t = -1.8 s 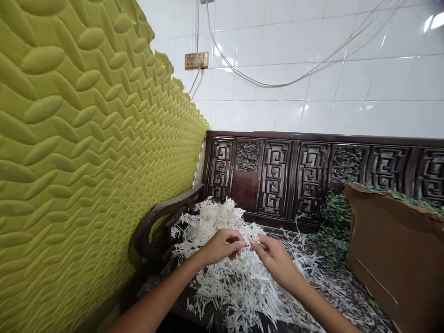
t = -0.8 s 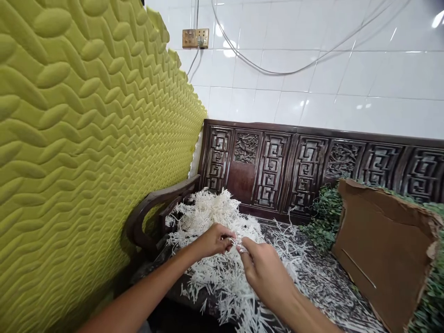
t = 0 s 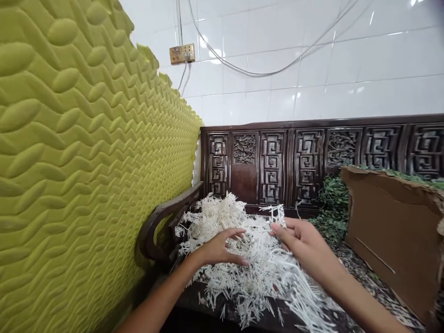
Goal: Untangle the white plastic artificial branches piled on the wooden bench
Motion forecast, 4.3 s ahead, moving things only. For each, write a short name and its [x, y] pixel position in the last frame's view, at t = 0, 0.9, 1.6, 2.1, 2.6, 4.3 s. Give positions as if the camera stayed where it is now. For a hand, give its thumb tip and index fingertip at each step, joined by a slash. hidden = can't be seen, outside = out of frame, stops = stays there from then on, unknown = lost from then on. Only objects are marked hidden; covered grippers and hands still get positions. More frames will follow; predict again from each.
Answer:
white plastic branch: [288, 264] [370, 232] [279, 306] [293, 315] [294, 324] [296, 326]
left hand: [245, 267]/[247, 233] [207, 230]/[204, 239] [260, 251]/[261, 246] [226, 231]/[225, 235] outside/[304, 305] [276, 298]/[279, 277]
right hand: [270, 225]/[286, 243] [354, 235]/[354, 255] [258, 269]/[280, 285] [281, 286]/[309, 315] outside [285, 287]/[280, 297]

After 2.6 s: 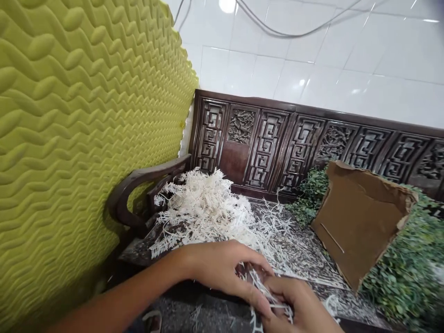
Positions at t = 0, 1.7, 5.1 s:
left hand: [265, 308]/[278, 281] [253, 273]/[257, 253] [210, 193]/[207, 206]
right hand: [260, 310]/[281, 320] [263, 263]/[254, 271] unknown

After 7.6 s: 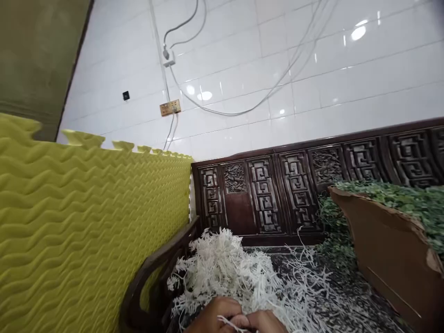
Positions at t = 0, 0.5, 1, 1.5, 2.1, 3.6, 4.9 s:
white plastic branch: [234, 324] [248, 278] outside outside [247, 328] [243, 311] hidden
left hand: [244, 324]/outside [237, 272]/[236, 297] [241, 273]/[249, 291] outside/[267, 301] [247, 297]/[245, 308] [244, 298]/[243, 306] [204, 259]/[198, 272]

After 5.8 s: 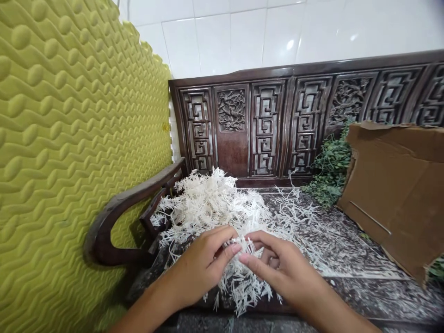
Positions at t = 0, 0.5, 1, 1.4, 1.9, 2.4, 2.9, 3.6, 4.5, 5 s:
white plastic branch: [243, 254] [240, 268] [263, 264] [246, 249] [239, 265] [230, 244] [222, 228] [237, 231] [237, 229] [235, 227]
left hand: [239, 245]/[230, 258] [227, 242]/[236, 254] [219, 219]/[212, 228] [247, 243]/[238, 252] [243, 252]/[238, 257] [193, 204]/[189, 208] [226, 226]/[227, 219] [235, 224]/[231, 225] [239, 227]/[238, 222] [235, 219]/[233, 214]
right hand: [243, 254]/[243, 250] [248, 278]/[255, 303] [261, 275]/[249, 265] [253, 278]/[253, 243] [251, 281]/[263, 316] unknown

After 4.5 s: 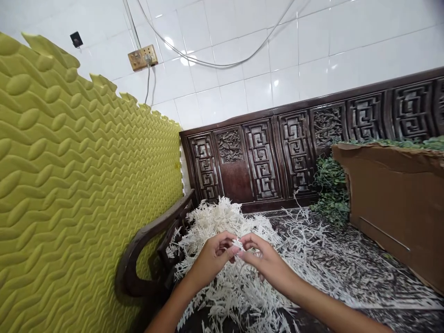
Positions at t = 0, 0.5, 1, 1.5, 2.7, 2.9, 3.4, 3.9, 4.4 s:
white plastic branch: [237, 250] [235, 247] [237, 248] [243, 256] [244, 258] [245, 259] [253, 275] [265, 307] [258, 305]
left hand: [238, 247]/[239, 243] [234, 240]/[234, 236] [236, 246]/[235, 246] [239, 254]/[240, 254] [241, 248]/[247, 255] [241, 247]/[241, 264] [243, 251]/[241, 267] [243, 289]/[239, 305] [251, 287]/[249, 310]
right hand: [241, 249]/[240, 250] [243, 240]/[244, 252] [245, 243]/[248, 252] [239, 257]/[243, 268] [243, 250]/[245, 258] [243, 249]/[246, 257] [243, 250]/[244, 263] [251, 293]/[254, 298] [250, 294]/[254, 302]

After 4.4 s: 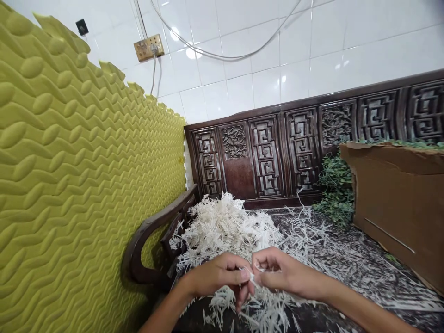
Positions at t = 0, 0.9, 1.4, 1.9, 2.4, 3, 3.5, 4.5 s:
white plastic branch: [262, 296] [253, 269] [264, 278] [302, 283] [280, 280] [277, 271] [261, 268] [257, 250]
left hand: [256, 278]/[253, 300] [251, 252]/[253, 264] [248, 257]/[246, 274] [248, 281]/[235, 287] [249, 248]/[249, 259] [231, 237]/[218, 221] [265, 280]/[251, 267] [253, 246]/[245, 250]
right hand: [254, 285]/[258, 294] [250, 252]/[256, 265] [252, 252]/[261, 271] [280, 252]/[293, 275] [256, 246]/[265, 263] [262, 236]/[266, 250] [253, 238]/[258, 248] [249, 248]/[252, 258]

